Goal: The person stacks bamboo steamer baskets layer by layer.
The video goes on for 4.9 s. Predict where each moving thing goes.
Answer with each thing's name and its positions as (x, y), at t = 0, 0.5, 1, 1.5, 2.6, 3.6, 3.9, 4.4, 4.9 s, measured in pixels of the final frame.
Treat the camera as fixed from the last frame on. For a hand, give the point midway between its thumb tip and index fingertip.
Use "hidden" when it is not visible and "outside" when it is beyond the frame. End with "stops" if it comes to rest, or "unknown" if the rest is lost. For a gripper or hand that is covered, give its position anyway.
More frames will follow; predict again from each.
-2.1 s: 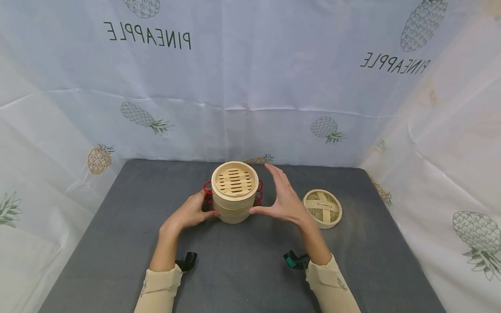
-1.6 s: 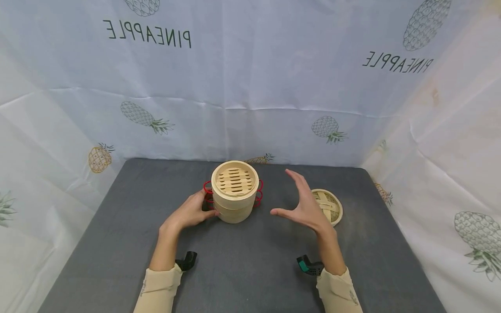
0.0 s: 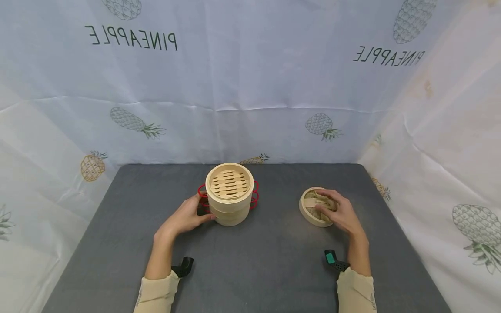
round woven bamboo steamer lid: (318, 206) (318, 206) (318, 206) (319, 206) (307, 191) (289, 177) (283, 173) (273, 170) (268, 169)
right hand: (318, 201) (321, 204) (322, 203) (324, 203) (314, 188) (296, 173) (290, 170) (280, 166) (274, 165)

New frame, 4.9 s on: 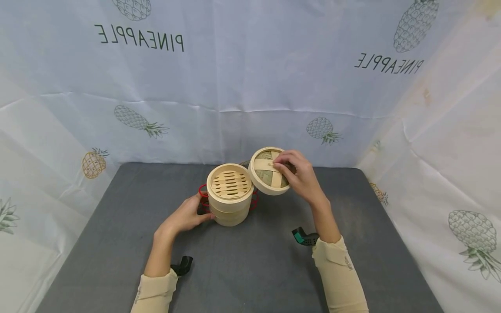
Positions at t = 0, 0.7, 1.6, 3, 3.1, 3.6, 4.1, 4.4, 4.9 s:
round woven bamboo steamer lid: (270, 170) (262, 168) (249, 168) (229, 175) stops
right hand: (275, 167) (265, 164) (250, 164) (230, 170) (230, 171) (228, 173) (228, 173) (227, 173) (237, 169)

